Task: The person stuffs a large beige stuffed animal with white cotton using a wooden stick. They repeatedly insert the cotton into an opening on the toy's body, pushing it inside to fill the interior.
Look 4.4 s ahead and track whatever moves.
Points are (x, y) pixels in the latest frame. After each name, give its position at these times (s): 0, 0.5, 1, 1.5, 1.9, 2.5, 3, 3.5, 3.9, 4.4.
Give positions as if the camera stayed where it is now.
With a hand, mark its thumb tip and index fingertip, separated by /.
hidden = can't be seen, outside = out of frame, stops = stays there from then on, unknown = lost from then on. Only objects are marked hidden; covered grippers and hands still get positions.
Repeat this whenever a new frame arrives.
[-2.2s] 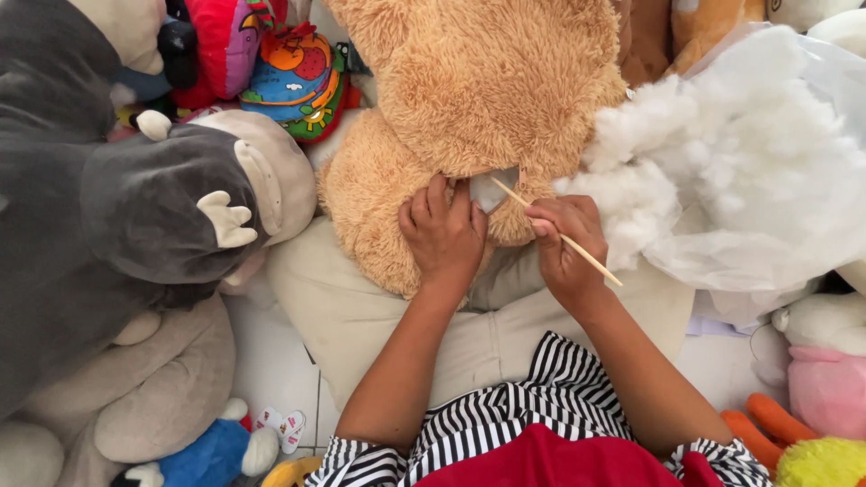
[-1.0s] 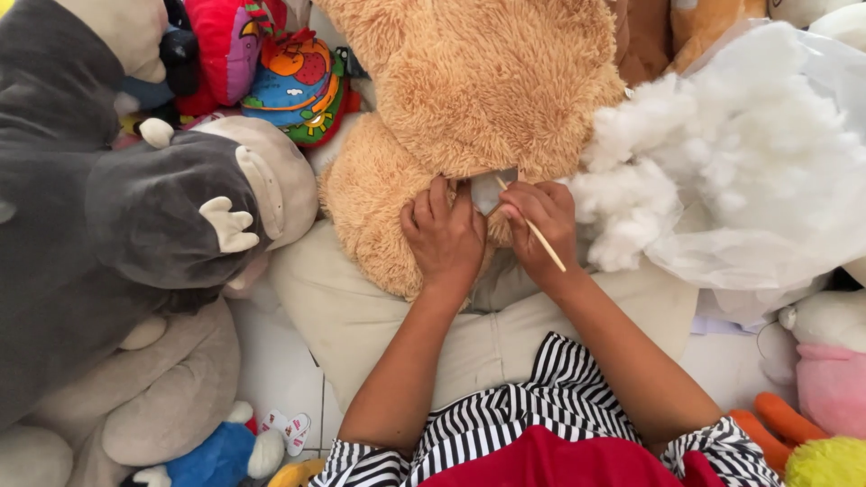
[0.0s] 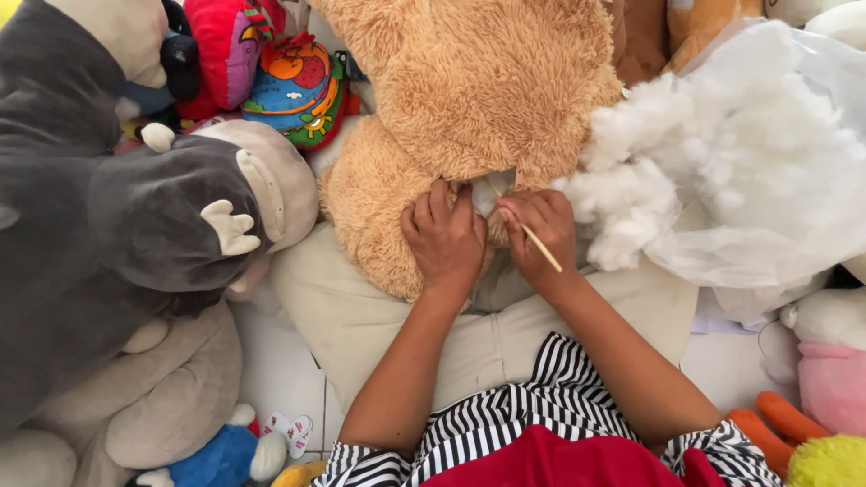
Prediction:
thin wooden stick: (524, 227) (519, 228) (543, 220) (538, 225) (533, 221) (544, 228) (525, 233) (528, 233) (530, 242) (581, 231)
right hand: (499, 210)/(496, 198) (492, 212)/(483, 205) (515, 202)/(504, 196) (511, 209)/(503, 205) (505, 203)/(498, 199) (520, 210)/(509, 209) (500, 219)/(493, 217) (506, 214)/(500, 215) (508, 220)/(504, 223) (571, 220)/(540, 216)

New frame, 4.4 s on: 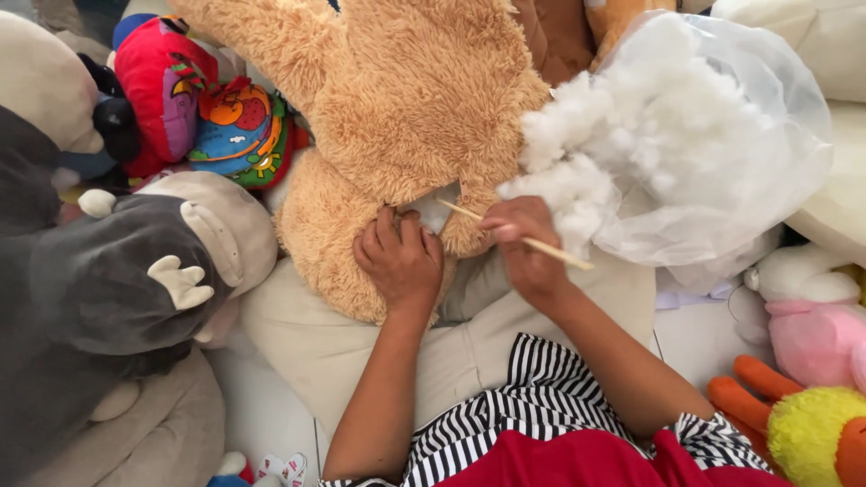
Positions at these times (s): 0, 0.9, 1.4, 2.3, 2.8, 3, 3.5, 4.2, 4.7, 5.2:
thin wooden stick: (517, 235) (622, 192) (615, 212) (603, 209) (550, 228) (583, 189) (535, 209) (462, 239) (473, 248) (460, 253)
clump of white cotton: (566, 199) (569, 204) (580, 190) (551, 205) (547, 211) stops
small white cotton tuft: hidden hidden hidden (486, 218) (467, 223) (440, 218) hidden hidden hidden hidden
left hand: (425, 228)/(415, 219) (546, 214)/(529, 181) (588, 215)/(582, 181) (481, 214)/(486, 217) (465, 219)/(471, 220) (437, 217)/(446, 213) (419, 216)/(404, 191) (398, 212)/(387, 206) stops
right hand: (504, 227)/(479, 227) (595, 191)/(601, 183) (585, 205)/(587, 200) (570, 203)/(571, 199) (507, 224)/(508, 216) (564, 179)/(562, 177) (642, 189)/(616, 177) (426, 233)/(435, 221) (442, 241)/(438, 234) (443, 249)/(427, 231)

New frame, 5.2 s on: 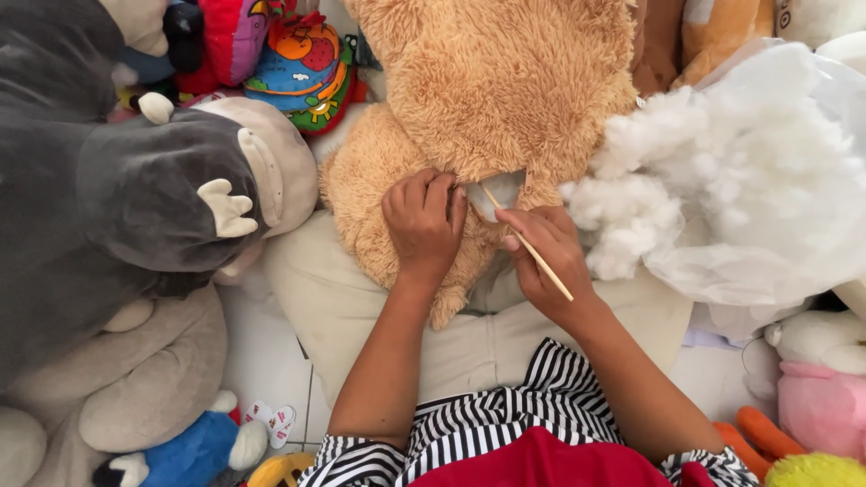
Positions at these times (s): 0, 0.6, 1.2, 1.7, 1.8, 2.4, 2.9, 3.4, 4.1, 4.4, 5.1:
thin wooden stick: (526, 243) (544, 239) (528, 250) (532, 245) (525, 242) (525, 241) (528, 247) (531, 254) (549, 254) (518, 244) (557, 243)
right hand: (510, 235)/(497, 213) (525, 229)/(514, 208) (508, 240)/(501, 221) (512, 232)/(505, 215) (504, 221)/(502, 210) (507, 218)/(504, 209) (507, 226)/(505, 218) (509, 239)/(505, 232) (526, 244)/(514, 231) (497, 226)/(494, 221) (535, 231)/(530, 216)

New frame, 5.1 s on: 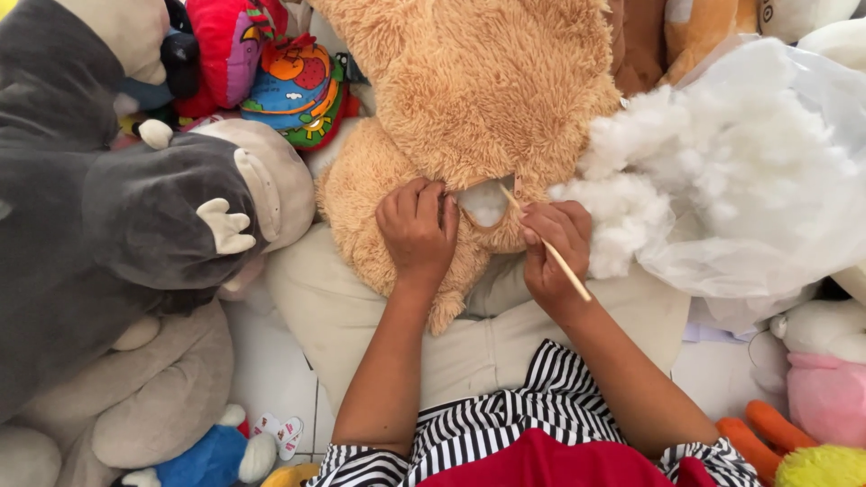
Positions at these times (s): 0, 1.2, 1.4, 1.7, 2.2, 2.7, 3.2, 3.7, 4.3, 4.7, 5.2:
thin wooden stick: (545, 243) (516, 237) (534, 250) (547, 248) (589, 232) (672, 236) (627, 240) (676, 246) (672, 259) (579, 237) (607, 238)
left hand: (452, 195)/(441, 186) (453, 195)/(442, 187) (453, 195)/(442, 186) (452, 195)/(442, 186) (455, 197)/(442, 188) (568, 258)/(558, 231) (593, 275)/(577, 243) (573, 264)/(571, 245) (598, 282)/(583, 241) (549, 253)/(546, 238) (498, 213)/(465, 185)
right hand: (524, 233)/(518, 218) (496, 229)/(489, 218) (514, 234)/(513, 229) (524, 234)/(518, 226) (572, 224)/(553, 225) (650, 241)/(647, 241) (598, 275)/(626, 224) (643, 254)/(653, 233) (629, 266)/(630, 249) (560, 243)/(555, 223) (596, 237)/(559, 228)

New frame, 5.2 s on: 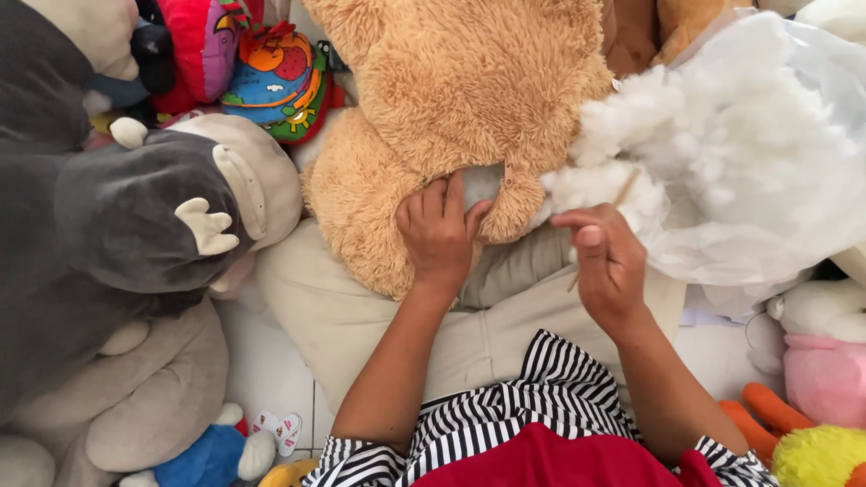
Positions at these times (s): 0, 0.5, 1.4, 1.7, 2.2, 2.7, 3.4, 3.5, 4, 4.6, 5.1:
thin wooden stick: (605, 227) (619, 229) (536, 215) (553, 217) (547, 219) (547, 226) (524, 234) (535, 236) (735, 218) (621, 213) (723, 185)
clump of white cotton: (609, 195) (609, 195) (609, 195) (609, 195) (609, 195) (609, 195) (609, 195) (609, 195) (609, 195) (595, 200) (634, 183)
left hand: (493, 204)/(458, 176) (461, 214)/(450, 177) (460, 214)/(450, 176) (459, 212)/(450, 176) (459, 213)/(450, 177) (459, 212)/(450, 176) (461, 212)/(452, 179) (461, 211)/(453, 179) (500, 219)/(490, 193) (546, 236)/(538, 220) (608, 239)/(602, 231)
right hand: (593, 227)/(555, 218) (586, 237)/(552, 224) (498, 205)/(497, 203) (523, 206)/(513, 203) (519, 209)/(508, 209) (513, 212)/(507, 206) (488, 220)/(486, 216) (495, 219)/(491, 217) (714, 207)/(673, 223) (598, 242)/(621, 217) (705, 201)/(701, 182)

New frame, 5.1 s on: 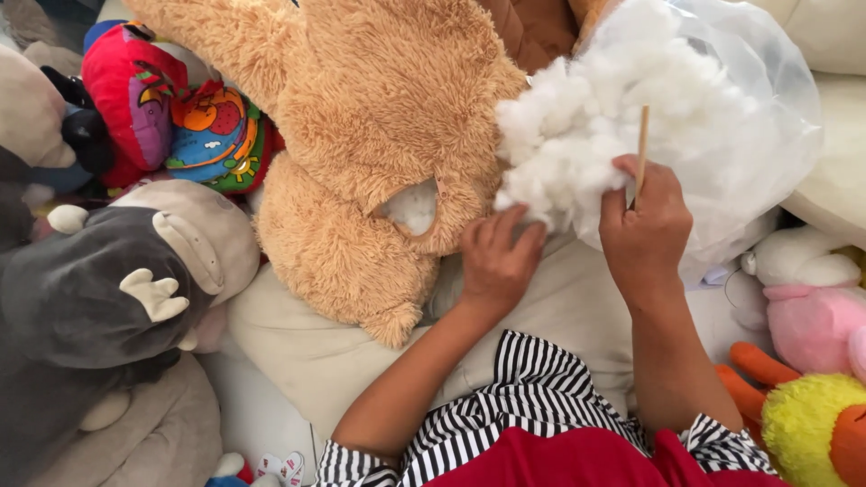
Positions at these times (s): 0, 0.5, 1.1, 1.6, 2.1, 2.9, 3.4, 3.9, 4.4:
thin wooden stick: (640, 162) (591, 165) (553, 171) (549, 172) (545, 217) (551, 214) (536, 211) (541, 225) (556, 220)
clump of white cotton: (558, 176) (546, 165) (531, 183) (529, 183) (538, 173) stops
small white cotton tuft: hidden hidden hidden (488, 214) (495, 220) (502, 229) (496, 232) (505, 237) (504, 230)
left hand: (544, 234)/(539, 227) (564, 237)/(562, 213) (502, 217)/(496, 206) (482, 218)/(475, 203) (491, 231)/(489, 211) (502, 235)/(502, 211) (492, 237)/(489, 224) (488, 233)/(488, 230) (501, 243)/(494, 218)
right hand: (628, 180)/(619, 163) (552, 195)/(587, 148) (529, 198)/(550, 162) (520, 204)/(548, 159) (498, 236)/(508, 197) (521, 219)/(508, 213) (500, 229)/(496, 214) (508, 236)/(507, 238) (518, 223)/(519, 222)

